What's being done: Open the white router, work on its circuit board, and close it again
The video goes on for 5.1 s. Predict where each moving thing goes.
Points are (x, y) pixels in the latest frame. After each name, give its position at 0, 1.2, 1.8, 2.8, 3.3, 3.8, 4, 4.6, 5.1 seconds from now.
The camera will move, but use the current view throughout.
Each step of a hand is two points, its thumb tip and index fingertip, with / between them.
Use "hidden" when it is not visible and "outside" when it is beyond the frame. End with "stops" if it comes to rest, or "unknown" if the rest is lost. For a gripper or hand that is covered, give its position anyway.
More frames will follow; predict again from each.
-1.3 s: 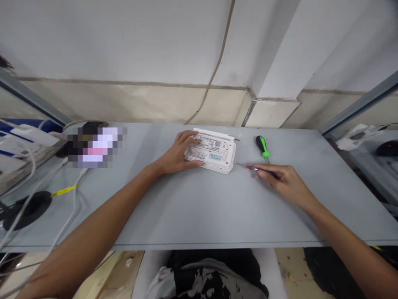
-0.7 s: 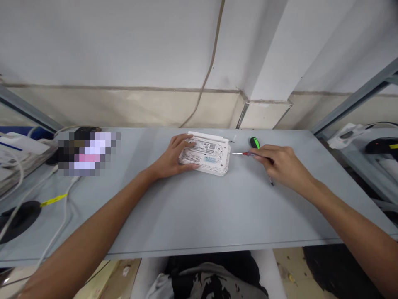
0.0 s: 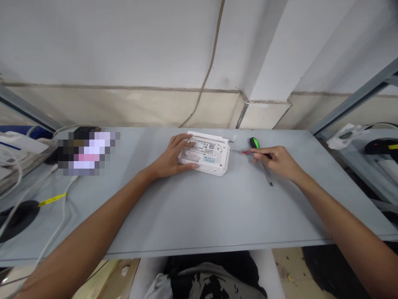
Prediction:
white router body with circuit board: (205, 156) (204, 155) (205, 155) (204, 154) (204, 154) (203, 154) (203, 154) (196, 154) (197, 154)
white vented router cover: (205, 154) (204, 153) (205, 154) (204, 153) (204, 152) (204, 152) (203, 152) (194, 152) (195, 151)
small blue and red screwdriver: (252, 153) (250, 149) (251, 145) (243, 141) (247, 148) (245, 145) (246, 142) (227, 165) (229, 164)
left hand: (197, 169)/(197, 148) (196, 167)/(196, 146) (196, 168)/(196, 147) (195, 167)/(196, 145) (196, 166)/(196, 147) (195, 166)/(196, 146) (193, 165)/(196, 145) (192, 156)/(191, 141) (193, 158)/(193, 141)
right hand: (254, 155)/(248, 156) (255, 148)/(243, 146) (256, 143)/(244, 143) (261, 140)/(239, 145) (260, 149)/(241, 150) (256, 146)/(240, 147) (250, 140)/(240, 145) (230, 166)/(221, 165) (229, 165)/(227, 169)

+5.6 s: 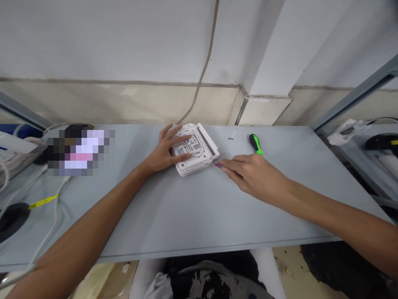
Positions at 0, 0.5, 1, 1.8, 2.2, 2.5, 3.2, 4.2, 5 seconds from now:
small blue and red screwdriver: (223, 167) (217, 177) (229, 183) (223, 172) (208, 172) (205, 173) (206, 180) (222, 165) (215, 159)
left hand: (191, 158)/(191, 138) (191, 157)/(192, 138) (191, 156)/(191, 137) (185, 142)/(185, 133) stops
right hand: (224, 169)/(223, 171) (224, 185)/(216, 173) (233, 187)/(228, 178) (226, 177)/(219, 167) (214, 176)/(206, 167) (212, 179)/(203, 169) (204, 185)/(203, 176) (224, 168)/(217, 160) (230, 167)/(219, 164)

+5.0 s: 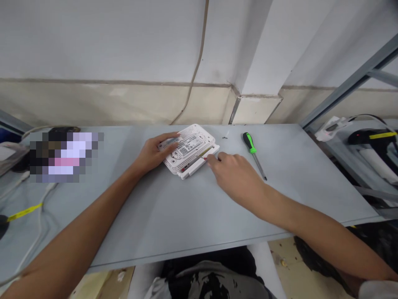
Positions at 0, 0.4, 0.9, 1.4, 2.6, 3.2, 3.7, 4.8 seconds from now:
small blue and red screwdriver: (209, 159) (206, 166) (214, 165) (228, 151) (229, 151) (228, 153) (239, 147) (215, 174)
left hand: (178, 144)/(180, 136) (179, 143)/(180, 136) (178, 143)/(179, 136) (179, 143)/(179, 136) (178, 143)/(178, 136) (178, 142)/(178, 135) (190, 159)/(181, 132) (178, 142)/(177, 132)
right hand: (224, 166)/(213, 163) (220, 175)/(205, 162) (214, 166)/(211, 166) (228, 151)/(224, 145) (229, 148)/(230, 164) (226, 151)/(222, 157) (238, 146)/(233, 147) (217, 177)/(213, 173)

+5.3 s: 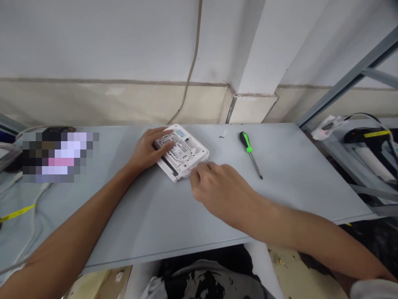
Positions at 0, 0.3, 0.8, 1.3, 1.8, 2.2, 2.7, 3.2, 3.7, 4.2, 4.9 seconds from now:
white router body with circuit board: (180, 154) (178, 155) (182, 157) (183, 155) (183, 156) (183, 156) (181, 154) (182, 155) (184, 164) (185, 164) (199, 164)
white vented router cover: (181, 150) (178, 150) (183, 153) (184, 151) (184, 152) (184, 151) (182, 150) (182, 151) (186, 161) (187, 161) (199, 163)
small blue and red screwdriver: (206, 176) (204, 177) (201, 179) (213, 184) (225, 175) (221, 172) (220, 176) (218, 174) (249, 163) (242, 151) (247, 159)
left hand: (175, 141)/(174, 132) (174, 142)/(172, 131) (175, 144)/(176, 134) (175, 143)/(176, 133) (174, 143)/(176, 132) (175, 143)/(176, 133) (173, 142)/(174, 132) (174, 143)/(174, 132) (179, 151)/(180, 134) (206, 169)/(192, 146) (184, 188)/(198, 152)
right hand: (205, 181)/(202, 191) (185, 159)/(186, 166) (201, 183)/(201, 173) (213, 188)/(209, 185) (224, 176)/(221, 170) (220, 175)/(219, 169) (220, 175)/(218, 187) (220, 166)/(213, 181) (247, 166)/(243, 162) (239, 139)/(240, 136) (241, 154)/(236, 149)

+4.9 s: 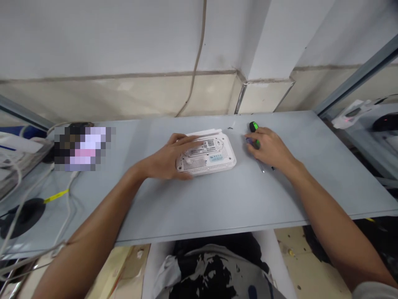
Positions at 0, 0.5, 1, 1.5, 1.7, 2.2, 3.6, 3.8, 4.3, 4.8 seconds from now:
white router body with circuit board: (206, 154) (214, 161) (210, 164) stops
white vented router cover: (206, 154) (214, 160) (210, 163) (213, 157) (216, 150) (195, 133) (194, 137) (195, 136) (195, 139) (196, 142)
small blue and red screwdriver: (255, 149) hidden hidden hidden hidden (249, 170) stops
left hand: (192, 178)/(205, 143) (210, 183)/(216, 148) (209, 178)/(216, 149) (185, 138)/(201, 136) (192, 153)/(198, 133) (176, 127)/(171, 131) (184, 133)/(174, 140) (185, 133)/(173, 140) (185, 135)/(176, 142) (185, 136)/(178, 142)
right hand: (249, 144)/(244, 139) (217, 183)/(210, 147) (217, 181)/(208, 145) (223, 175)/(219, 137) (233, 168)/(223, 139) (226, 118)/(205, 128) (214, 132)/(214, 131) (214, 135)/(215, 132) (216, 138)/(212, 137) (217, 142)/(218, 147)

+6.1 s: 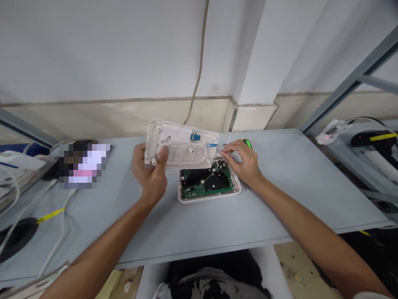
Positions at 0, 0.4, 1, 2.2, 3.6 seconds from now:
white vented router cover: (182, 145) (185, 148) (188, 138) (198, 144) (205, 149)
small blue and red screwdriver: (245, 184) (245, 184) (245, 184) (245, 184) (237, 169)
blue fiber connector with thin white cable: (212, 145) (215, 147) (205, 174) (210, 171) (210, 171)
left hand: (166, 147)/(158, 152) (171, 150)/(162, 156) (180, 137)/(170, 128) (211, 141)/(215, 135) (199, 157)/(203, 152)
right hand: (223, 152)/(223, 153) (217, 155)/(219, 151) (211, 172)/(206, 172) (252, 127)/(252, 137) (246, 155)/(248, 132)

